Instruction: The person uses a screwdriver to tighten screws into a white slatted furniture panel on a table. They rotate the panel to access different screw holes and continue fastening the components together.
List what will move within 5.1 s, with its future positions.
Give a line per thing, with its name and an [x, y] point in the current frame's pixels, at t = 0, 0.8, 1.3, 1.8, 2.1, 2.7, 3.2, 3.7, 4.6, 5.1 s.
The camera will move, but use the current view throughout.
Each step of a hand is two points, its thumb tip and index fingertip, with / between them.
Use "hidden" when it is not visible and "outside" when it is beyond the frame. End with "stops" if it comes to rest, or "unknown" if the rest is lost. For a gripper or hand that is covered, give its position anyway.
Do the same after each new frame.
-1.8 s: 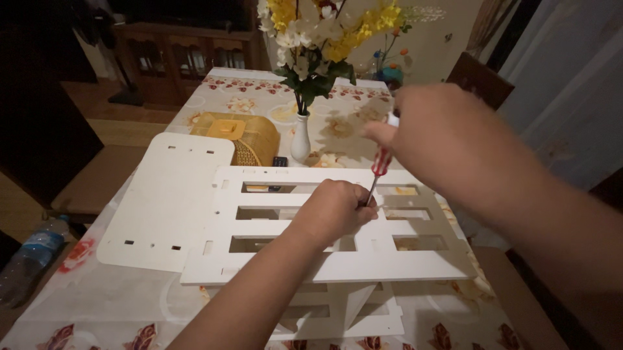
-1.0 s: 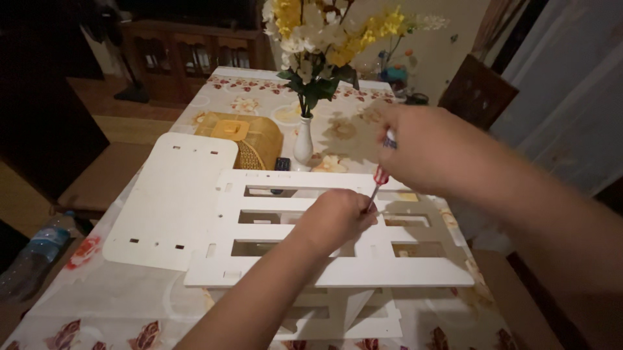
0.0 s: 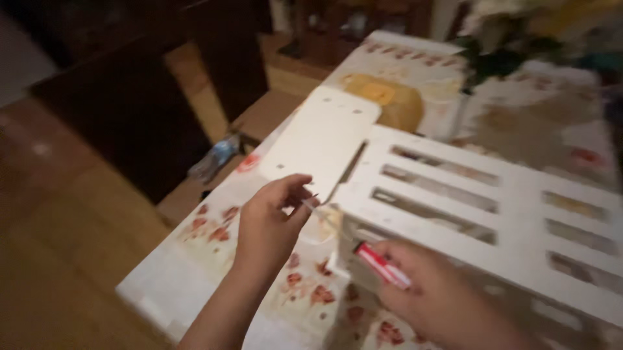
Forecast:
screwdriver with stars-and-stripes handle: [378, 262] [252, 271] [258, 265] [336, 163] [473, 69] [470, 76] [461, 80] [463, 87] [466, 93] [456, 95]
small metal screw: hidden hidden hidden [302, 183] [429, 143] [437, 132] hidden hidden hidden hidden
left hand: [313, 203]/[307, 182] [212, 249]/[209, 245] [211, 236]/[207, 236] [296, 195]/[300, 174] [431, 152]/[433, 140] [437, 140]/[436, 138] [434, 140]/[433, 139] [433, 143]/[430, 142] [434, 145]/[430, 144] [434, 147]/[426, 147]
right hand: [381, 290]/[374, 276] [250, 279]/[255, 272] [253, 273]/[262, 265] [349, 173]/[359, 153] [496, 28]/[502, 1] [502, 33]/[485, 30] [487, 42]/[472, 41] [493, 48]/[473, 51] [473, 55]/[502, 77] [460, 89]/[428, 87]

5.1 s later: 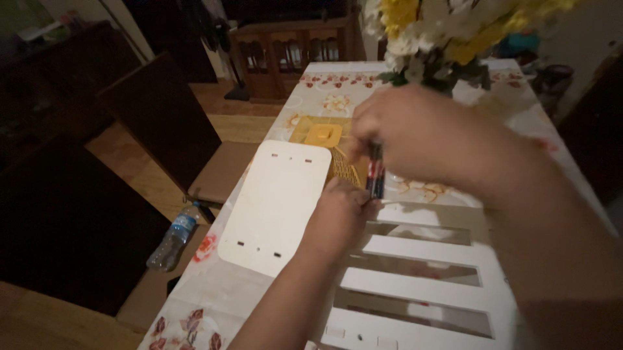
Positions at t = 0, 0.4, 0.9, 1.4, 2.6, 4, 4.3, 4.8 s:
screwdriver with stars-and-stripes handle: [375, 165] [374, 163] [369, 182] [374, 150] [368, 164] [367, 159] stops
left hand: [378, 206]/[369, 206] [373, 205]/[364, 207] [375, 205]/[367, 208] [372, 199]/[366, 201] [368, 203]/[365, 193] [370, 205]/[365, 202] [373, 205]/[367, 200] [373, 203]/[366, 196]
right hand: [376, 161]/[342, 161] [373, 145]/[408, 161] [370, 159]/[362, 151] [371, 129]/[369, 109] [369, 136]/[348, 131] [355, 122]/[350, 107] [373, 137]/[368, 124] [351, 143]/[374, 104]

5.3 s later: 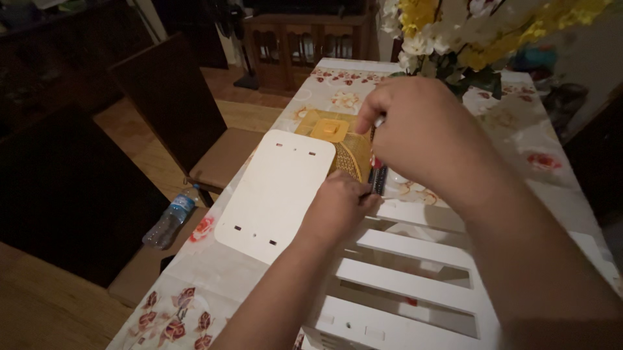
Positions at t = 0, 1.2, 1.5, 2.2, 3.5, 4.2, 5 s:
right hand: [385, 148]/[361, 130] [359, 126]/[368, 105] [374, 128]/[360, 121] [364, 114]/[357, 99] [366, 132]/[342, 115] [367, 121]/[346, 110] [376, 126]/[353, 118]

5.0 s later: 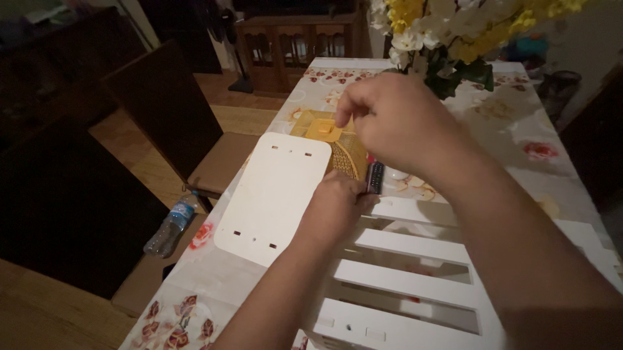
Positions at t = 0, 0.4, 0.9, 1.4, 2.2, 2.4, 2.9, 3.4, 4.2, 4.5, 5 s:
screwdriver with stars-and-stripes handle: [371, 158] [381, 154] [370, 146] [369, 158] [373, 163] [377, 151] [371, 163] [372, 155] [371, 164] stops
right hand: [367, 124]/[344, 117] [364, 125]/[384, 101] [355, 121]/[379, 98] [378, 139]/[356, 138] [377, 135]/[350, 120] [361, 110]/[397, 100] [372, 145]/[369, 134] [375, 143]/[367, 113] [371, 151]/[357, 141] [352, 128]/[367, 101] [376, 142]/[345, 118]

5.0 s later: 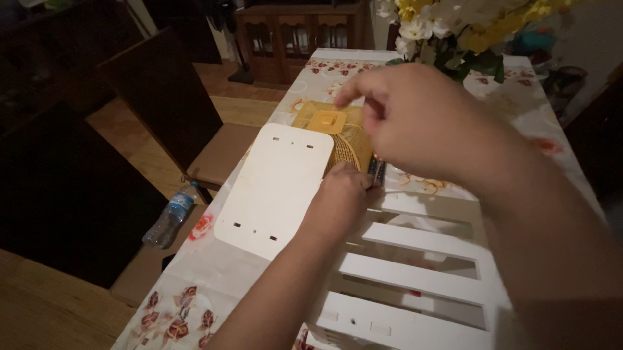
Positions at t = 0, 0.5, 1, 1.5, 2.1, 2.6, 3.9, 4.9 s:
screwdriver with stars-and-stripes handle: [377, 158] [374, 159] [377, 160] [384, 139] [377, 151] [377, 149] [383, 140] [384, 142]
right hand: [384, 133]/[352, 108] [369, 114]/[387, 69] [369, 104]/[380, 73] [382, 123]/[379, 91] [367, 120]/[371, 108] [362, 100]/[386, 87] [385, 116]/[374, 94] [360, 99]/[387, 72]

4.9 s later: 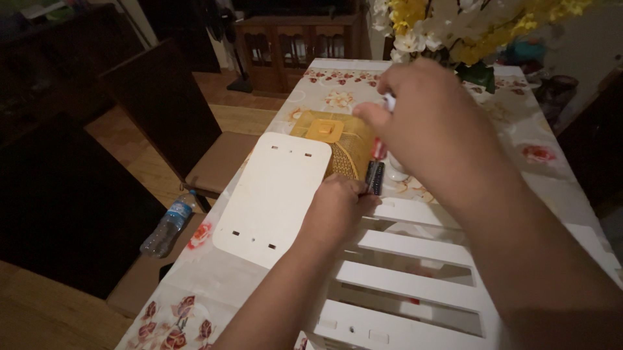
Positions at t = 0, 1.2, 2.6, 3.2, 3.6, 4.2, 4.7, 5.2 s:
screwdriver with stars-and-stripes handle: [380, 149] [371, 166] [366, 169] [367, 165] [365, 168] [371, 163] [387, 160] [376, 157]
right hand: [356, 108]/[381, 81] [381, 156]/[366, 152] [379, 167]/[370, 167] [373, 152]/[368, 157] [348, 188]/[354, 176] [377, 141]/[355, 139] [382, 124]/[409, 93] [351, 130]/[373, 96]

